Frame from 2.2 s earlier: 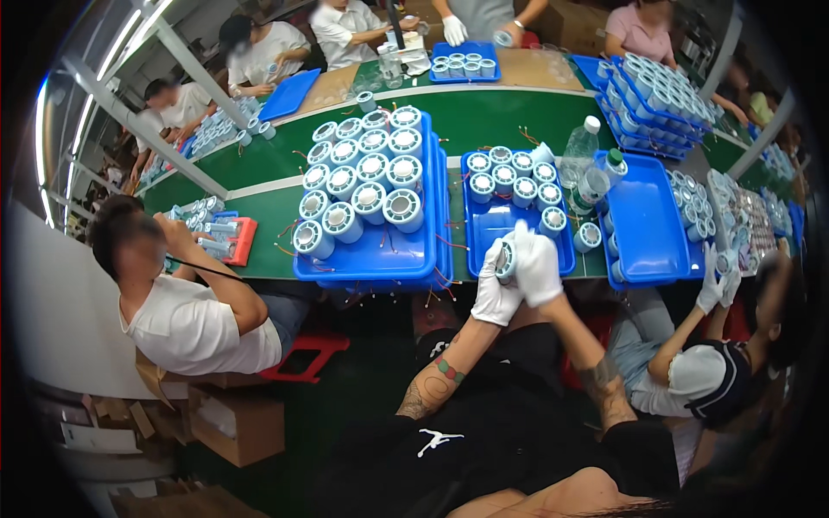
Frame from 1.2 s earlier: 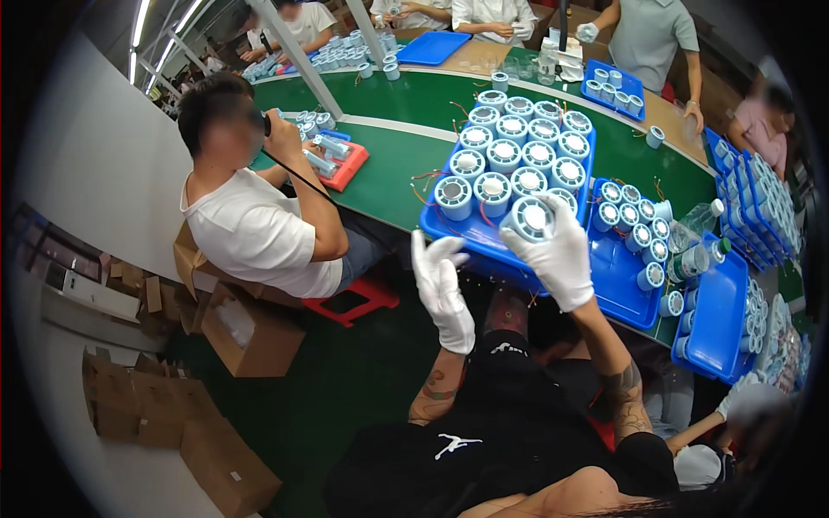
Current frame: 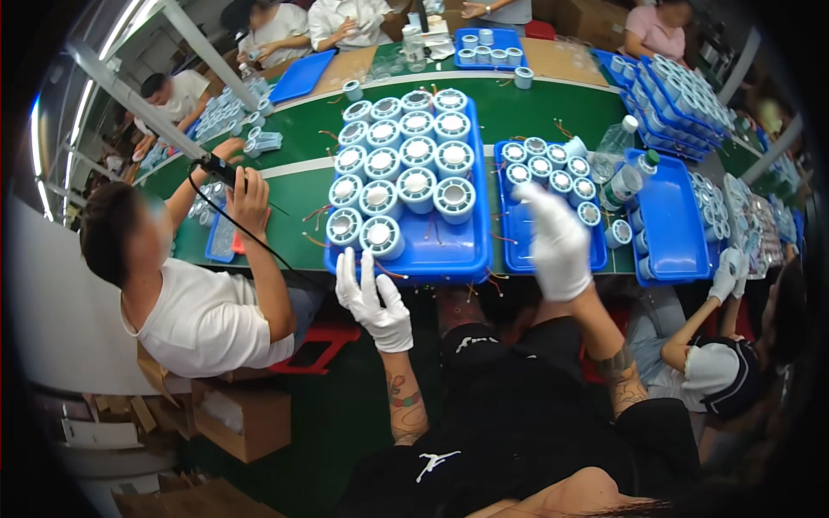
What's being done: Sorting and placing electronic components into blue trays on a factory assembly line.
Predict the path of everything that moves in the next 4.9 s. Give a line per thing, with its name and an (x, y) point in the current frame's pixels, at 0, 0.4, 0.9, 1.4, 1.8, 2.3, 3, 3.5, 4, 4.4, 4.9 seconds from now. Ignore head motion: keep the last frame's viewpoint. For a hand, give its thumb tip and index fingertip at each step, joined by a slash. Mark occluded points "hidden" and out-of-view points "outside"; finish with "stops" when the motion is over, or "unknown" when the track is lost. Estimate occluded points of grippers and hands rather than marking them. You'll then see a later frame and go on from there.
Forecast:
light blue cylindrical fan housing: hidden (585, 228) (581, 256) (571, 280) (573, 271) (562, 260) (554, 250) (539, 292) (436, 231) (421, 226) (419, 229)
left hand: (384, 278)/(373, 253) (417, 322)/(419, 308) (574, 239)/(576, 229) (557, 247)/(580, 239) (560, 243)/(585, 228) (558, 233)/(561, 215) (549, 240)/(555, 227) (545, 283)/(516, 238) (408, 307)/(372, 282) (411, 295)/(395, 265) (400, 298)/(380, 270)
right hand: (529, 217)/(525, 187) (574, 232)/(590, 225) (578, 255)/(594, 225) (571, 239)/(567, 218) (562, 241)/(557, 223) (560, 246)/(569, 229) (560, 234)/(558, 220) (559, 232)/(552, 213) (432, 252)/(434, 199) (461, 239)/(437, 204) (571, 212)/(580, 200)

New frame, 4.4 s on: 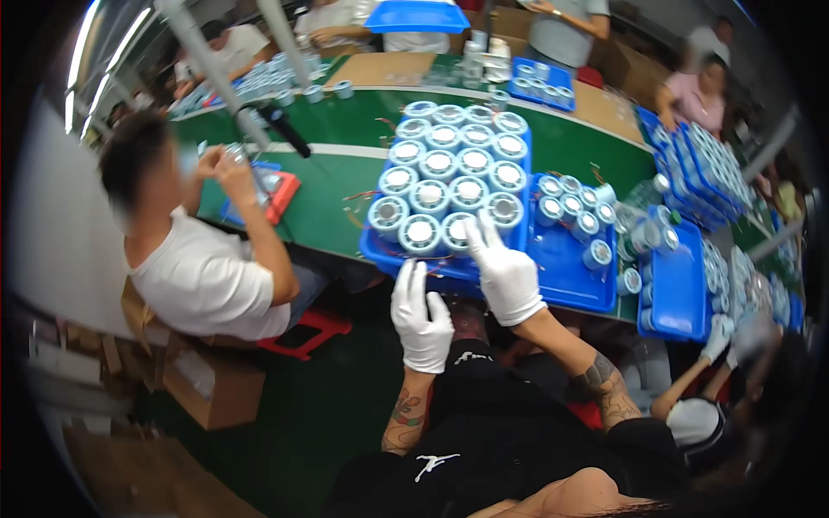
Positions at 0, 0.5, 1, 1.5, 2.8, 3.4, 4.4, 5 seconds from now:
light blue cylindrical fan housing: (597, 255) (593, 256) (582, 255) (582, 266) stops
stack of blue trays filled with fan housings: (451, 180) (451, 180) (451, 180) (444, 187) (442, 171) (434, 156) (367, 89) (367, 89)
blue plastic tray: (416, 17) (416, 17) (416, 17) (416, 17) (416, 17) (416, 17) (582, 278) (517, 275)
left hand: (434, 297)/(427, 265) (422, 298)/(411, 266) (370, 289)/(348, 264) (359, 228)/(363, 232) (369, 216)/(372, 224) (365, 225)/(372, 224) (421, 341)/(427, 334) (425, 353)/(427, 342)
right hand: (492, 254)/(480, 215) (588, 252)/(598, 242) (596, 256)/(600, 251) (502, 224)/(514, 235) (507, 212)/(509, 211) (507, 220)/(512, 231) (586, 295)/(576, 295) (504, 325)/(499, 328)

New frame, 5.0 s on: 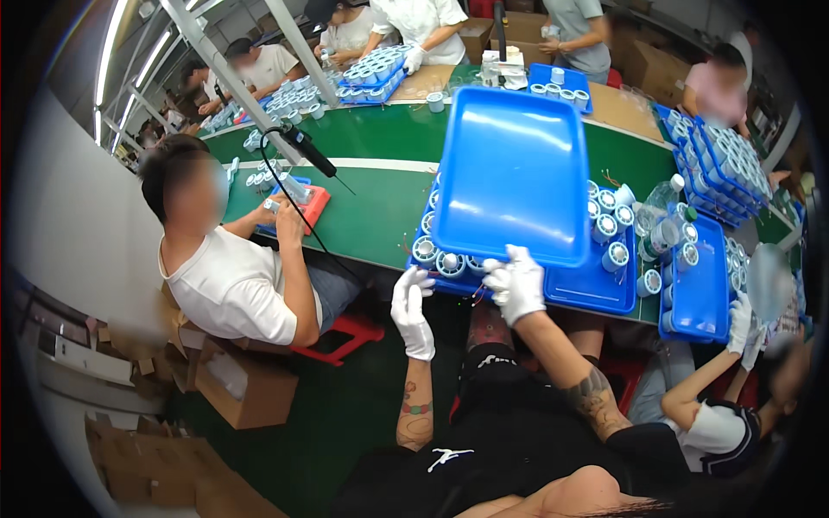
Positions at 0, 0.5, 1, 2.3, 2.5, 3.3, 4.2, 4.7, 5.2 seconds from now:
light blue cylindrical fan housing: (615, 256) (615, 256) (615, 256) (561, 314) (559, 312) (577, 288) (521, 240) (445, 154) (446, 151)
blue plastic tray: (513, 177) (477, 215) stops
left hand: (414, 287)/(417, 272) (409, 269)/(406, 262) (401, 273)/(398, 268) (583, 282)/(604, 281) (584, 279)/(603, 273) (585, 290)/(595, 275) (484, 242)/(494, 225) (508, 293)/(512, 279) (505, 296)/(511, 286)
right hand: (510, 248)/(504, 252) (458, 266)/(446, 273) (521, 296)/(517, 288) (595, 283)/(594, 264) (597, 280)/(597, 263) (593, 266)/(591, 265) (514, 247)/(508, 213) (433, 156)/(444, 144) (527, 175)/(525, 164)

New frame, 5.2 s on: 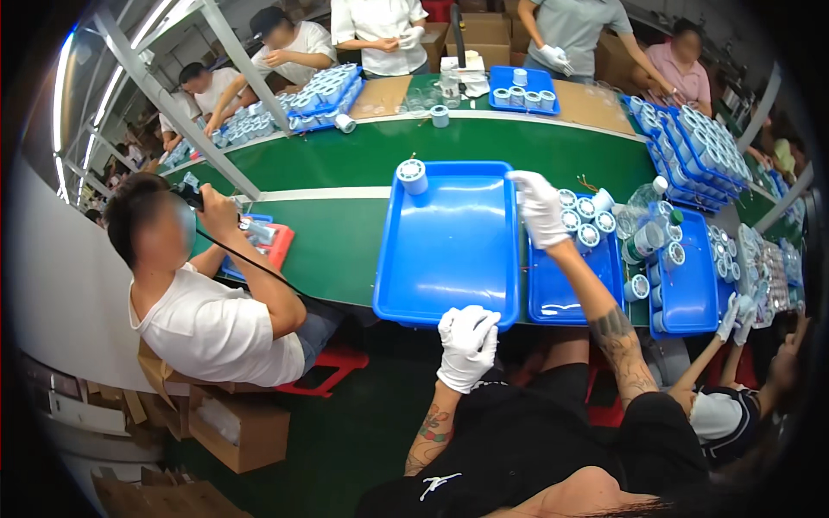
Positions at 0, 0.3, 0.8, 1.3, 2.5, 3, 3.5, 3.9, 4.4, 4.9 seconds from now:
light blue cylindrical fan housing: (548, 237) (549, 240) (572, 266) (589, 299) (593, 309) (582, 309) (583, 312) (500, 252) (450, 170) (447, 175)
left hand: (493, 328)/(499, 318) (493, 330)/(501, 319) (562, 331)/(569, 309) (577, 276)/(590, 276) (583, 299)/(591, 284) (574, 299)/(579, 281) (557, 289)/(570, 270) (468, 259)/(478, 243) (493, 305)/(492, 286) (486, 313)/(492, 297)
right hand: (504, 194)/(502, 183) (544, 250)/(546, 235) (580, 277)/(582, 257) (594, 300)/(586, 280) (593, 292)/(587, 279) (575, 277)/(569, 271) (589, 240)/(575, 245) (493, 272)/(493, 230) (436, 180)/(449, 165) (549, 236)/(555, 230)

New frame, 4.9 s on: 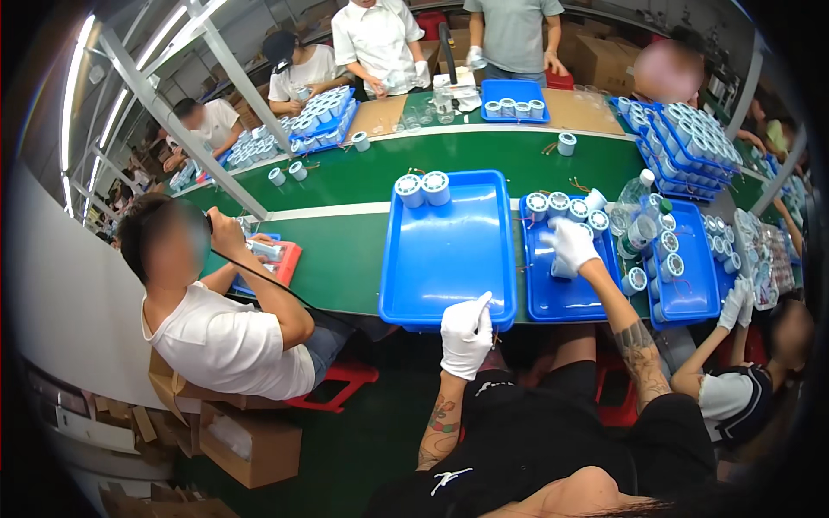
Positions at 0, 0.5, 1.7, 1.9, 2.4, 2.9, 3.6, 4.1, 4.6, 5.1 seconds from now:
light blue cylindrical fan housing: (563, 267) (577, 272) (565, 316) (562, 313) (556, 306) (553, 301) (528, 306) (506, 298) (459, 183) (466, 182)
left hand: (484, 312)/(488, 296) (540, 316)/(541, 294) (539, 294)/(550, 277) (539, 295)/(550, 282) (544, 297)/(553, 283) (529, 290)/(536, 275) (512, 292)/(526, 271) (487, 257)/(486, 250) (498, 305)/(499, 285) (499, 308)/(505, 291)
right hand: (542, 237)/(548, 231) (568, 286)/(575, 267) (551, 283)/(540, 264) (552, 288)/(541, 269) (542, 287)/(532, 278) (533, 279)/(527, 278) (521, 258)/(513, 266) (506, 305)/(502, 263) (455, 190)/(465, 174) (539, 200)/(536, 189)

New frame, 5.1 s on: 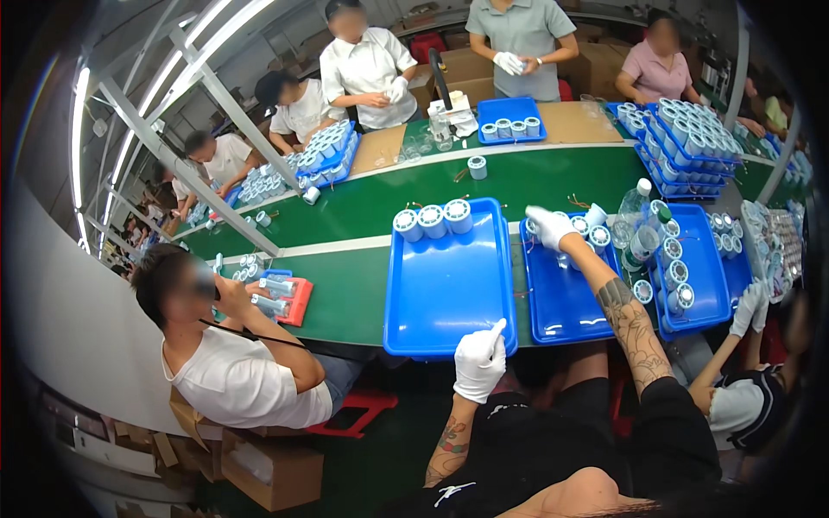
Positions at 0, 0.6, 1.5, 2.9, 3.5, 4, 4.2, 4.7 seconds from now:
light blue cylindrical fan housing: (534, 227) (565, 258) (581, 318) hidden (542, 328) (528, 341) (522, 326) (483, 195)
left hand: (496, 338)/(501, 322) (526, 328)/(519, 305) (568, 311)/(584, 292) (539, 324)/(552, 299) (532, 316)/(544, 289) (509, 315)/(526, 297) (497, 287)/(512, 286) (488, 317)/(484, 299)
right hand: (534, 222)/(530, 212) (553, 265)/(562, 247) (607, 302)/(605, 288) (544, 314)/(537, 303) (537, 281)/(536, 295) (541, 292)/(530, 288) (528, 346)/(515, 315) (477, 202)/(495, 188)

